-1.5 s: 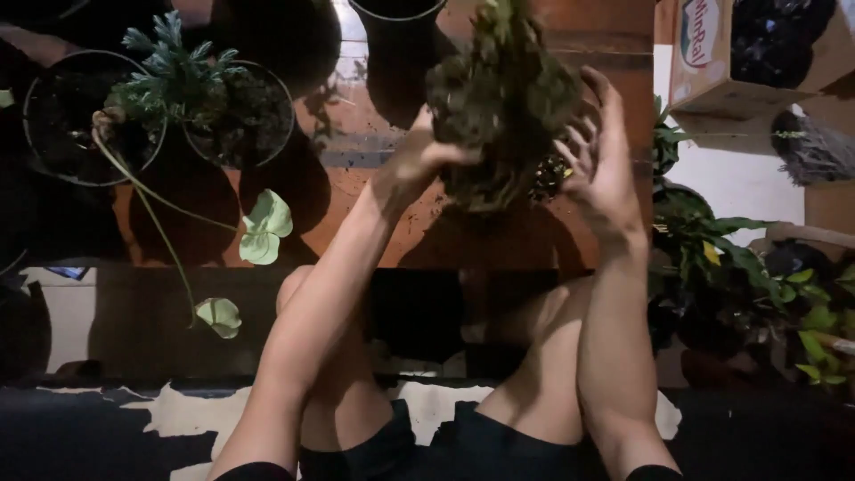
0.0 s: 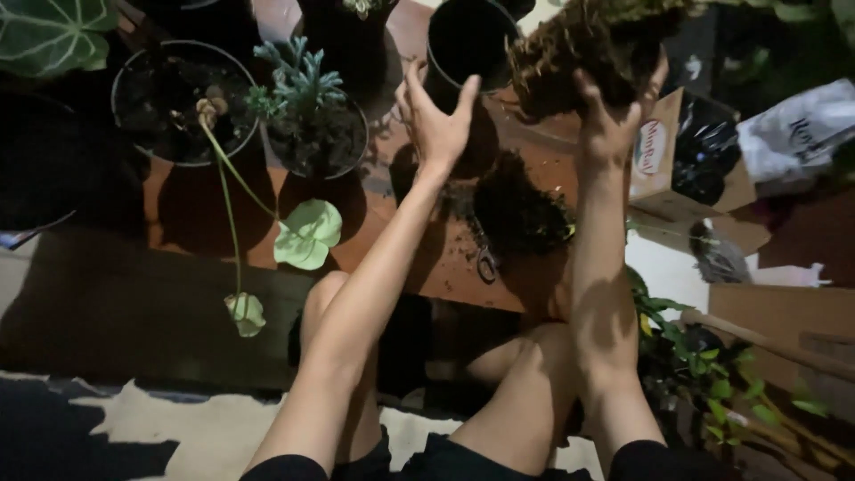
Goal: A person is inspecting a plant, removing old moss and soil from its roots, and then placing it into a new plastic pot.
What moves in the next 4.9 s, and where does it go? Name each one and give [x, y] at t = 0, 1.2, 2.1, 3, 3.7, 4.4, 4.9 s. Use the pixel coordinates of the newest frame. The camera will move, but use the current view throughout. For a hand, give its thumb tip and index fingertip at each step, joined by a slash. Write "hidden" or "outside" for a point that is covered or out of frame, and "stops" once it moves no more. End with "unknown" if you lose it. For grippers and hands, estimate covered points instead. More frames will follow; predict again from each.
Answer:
leafy plant with mossy root ball: [598, 47] [512, 36] [499, 63] [508, 55] hidden hidden hidden
small black plastic pot: [472, 43] [491, 53] [485, 89] [492, 63] hidden hidden hidden
black-handled scissors: [482, 251] [482, 251] [482, 251] [482, 251] [482, 251] [514, 254] [547, 242]
left hand: [470, 81]/[422, 60] [472, 87]/[446, 65] [491, 114]/[449, 53] [478, 127]/[445, 114] [439, 205]/[426, 174] [506, 262]/[498, 228] [533, 264]/[526, 217]
right hand: [585, 73]/[660, 46] [475, 79]/[527, 44] [494, 60]/[513, 35] [495, 52]/[543, 42] [487, 265]/[510, 241] [518, 256]/[525, 243] [570, 255]/[567, 253]

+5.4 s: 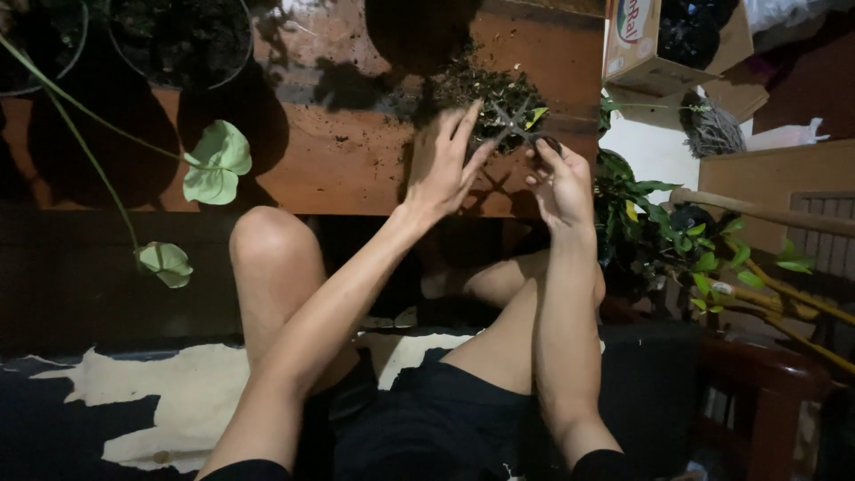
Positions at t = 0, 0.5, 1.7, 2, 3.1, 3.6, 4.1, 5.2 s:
black-handled scissors: [518, 130] [515, 133] [564, 51] stops
pile of old moss, soil and root clippings: [492, 99] [492, 99] [512, 103] [504, 111] [554, 105] [559, 118] stops
left hand: [493, 147]/[480, 105] [505, 134]/[504, 126] [524, 104]/[481, 63] [464, 51]/[447, 37] [574, 105]/[527, 62] [515, 64]/[508, 28] [560, 77]/[554, 47] [510, 118]/[497, 79]
right hand: [537, 143]/[536, 146] [500, 147]/[498, 134] [585, 105]/[575, 94] [579, 100]/[566, 89] [609, 101]/[598, 83] [621, 99]/[597, 80] [643, 97]/[620, 71] [623, 128]/[599, 96]

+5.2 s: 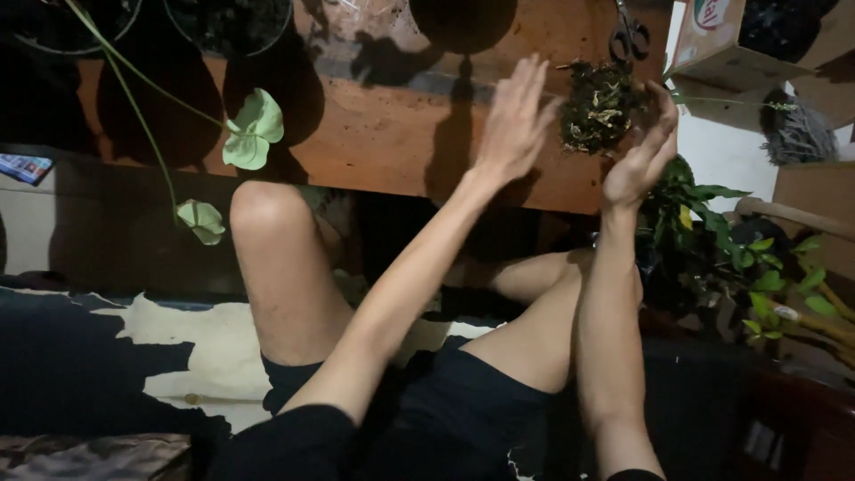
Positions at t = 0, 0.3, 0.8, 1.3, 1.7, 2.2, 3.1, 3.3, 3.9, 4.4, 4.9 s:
pile of old moss, soil and root clippings: [597, 107] [597, 107] [597, 107] [628, 102] [623, 108] [633, 109] [608, 117] stops
large gray pot with long-leaved plant: [671, 200] [671, 200] [671, 200] [671, 200] [671, 200] [671, 200] [671, 200] [671, 200] [639, 202] [637, 202] [663, 190]
left hand: [550, 106]/[540, 63] [465, 129]/[424, 97] [556, 131]/[557, 91] [618, 120]/[613, 81] [530, 140]/[527, 89] [609, 115]/[605, 70] [595, 128]/[590, 103] [622, 145]/[616, 151] [594, 127]/[592, 112] [585, 131]/[579, 115] [578, 139]/[567, 119]
right hand: [673, 121]/[650, 84] [691, 125]/[664, 85] [656, 160]/[664, 139] [576, 209]/[606, 178] [525, 211]/[535, 171] [594, 192]/[607, 152] [627, 174]/[619, 159] [680, 202]/[658, 197] [620, 221]/[616, 227] [614, 221]/[605, 223] [647, 224]/[642, 227]

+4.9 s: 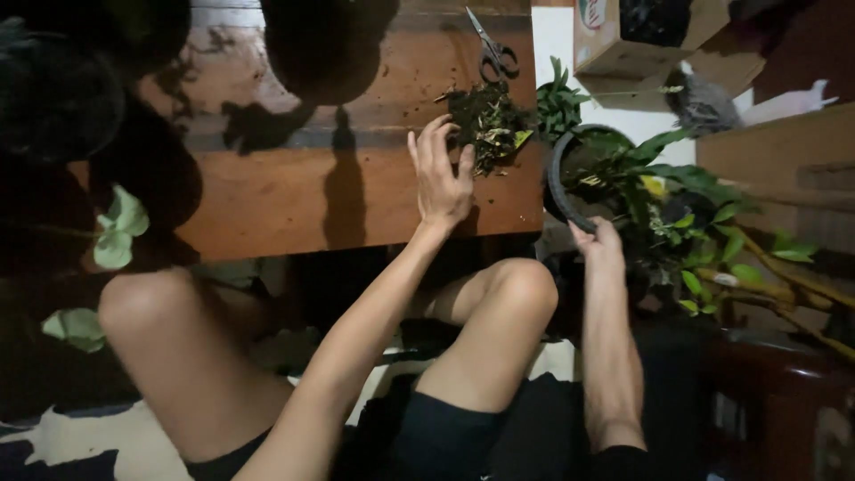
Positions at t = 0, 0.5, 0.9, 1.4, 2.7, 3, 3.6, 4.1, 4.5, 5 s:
leafy plant with mossy root ball: hidden hidden hidden hidden hidden [624, 26] [574, 194] [576, 178] hidden hidden
small black plastic pot: hidden hidden hidden hidden hidden [586, 29] [568, 211] [577, 195] hidden hidden
large gray pot with long-leaved plant: [597, 178] [714, 105] [410, 109] [326, 126] [324, 138] [332, 137] [293, 165] [326, 158] [360, 107] [347, 104]
left hand: [468, 148]/[457, 130] [454, 131]/[449, 102] [341, 164]/[321, 120] [269, 188]/[240, 147] [265, 171]/[228, 141] [261, 171]/[239, 142] [243, 202]/[242, 189] [267, 243]/[270, 289] [268, 144]/[250, 113] [288, 157]/[247, 97]
right hand: [589, 214]/[585, 217] [723, 193]/[728, 188] [502, 160]/[509, 171] [431, 155]/[431, 155] outside [665, 18]/[635, 6] [563, 230]/[568, 223] [567, 213]/[567, 202] [554, 163]/[564, 141] [457, 116]/[455, 64]

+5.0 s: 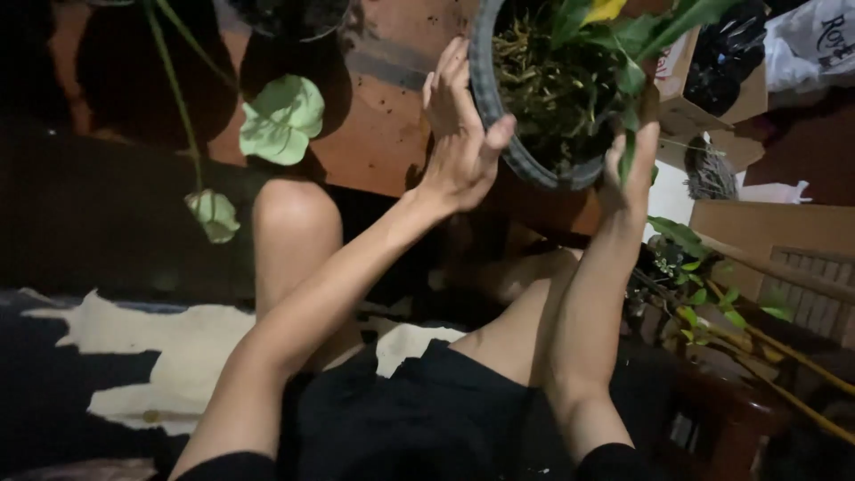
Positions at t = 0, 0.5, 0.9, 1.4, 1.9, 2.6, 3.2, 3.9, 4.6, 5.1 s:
large gray pot with long-leaved plant: [554, 91] [570, 107] [578, 81] [590, 78] [588, 85] [589, 95] stops
left hand: [508, 125]/[474, 55] [559, 197]/[531, 66] [575, 172]/[536, 40] [579, 168]/[545, 38] [571, 179]/[544, 51] [568, 191]/[543, 66] [563, 200]/[543, 78] [560, 192]/[539, 84] stops
right hand: [617, 129]/[638, 85] [641, 88]/[655, 58] [632, 141]/[642, 144] [599, 122]/[599, 106] [596, 128]/[596, 121] [562, 131]/[572, 108] [561, 127]/[555, 115] [566, 120]/[548, 114] [556, 126]/[537, 117] [570, 120]/[556, 108]

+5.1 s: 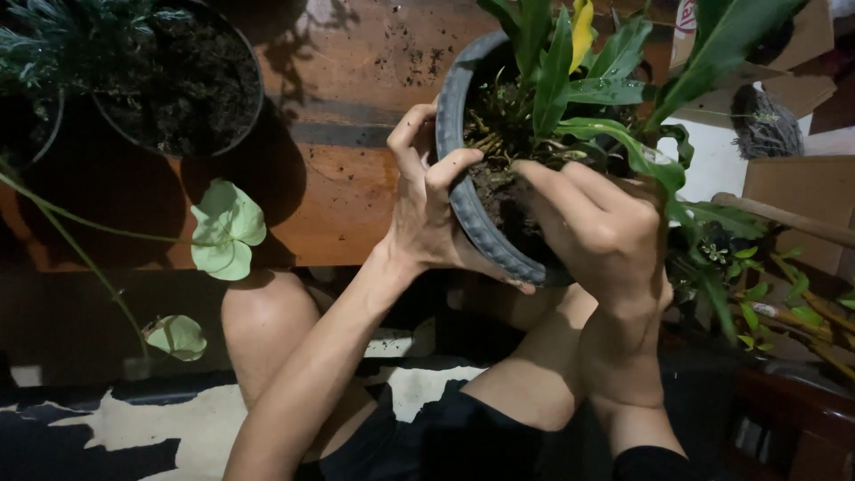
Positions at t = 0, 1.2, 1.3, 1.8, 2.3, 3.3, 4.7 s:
large gray pot with long-leaved plant: [540, 158] [536, 161] [535, 161] [538, 163] [535, 161] [530, 161] [522, 163]
left hand: [523, 277]/[480, 150] [521, 279]/[480, 158] [520, 283]/[479, 161] [522, 283]/[485, 163] [528, 285]/[488, 161] [527, 279]/[477, 159] [511, 273]/[459, 138]
right hand: [528, 180]/[508, 170] [492, 186]/[481, 175] [496, 190]/[482, 176] [505, 177]/[481, 168] [494, 174]/[501, 179] [522, 177]/[541, 154] [751, 143]/[764, 134]

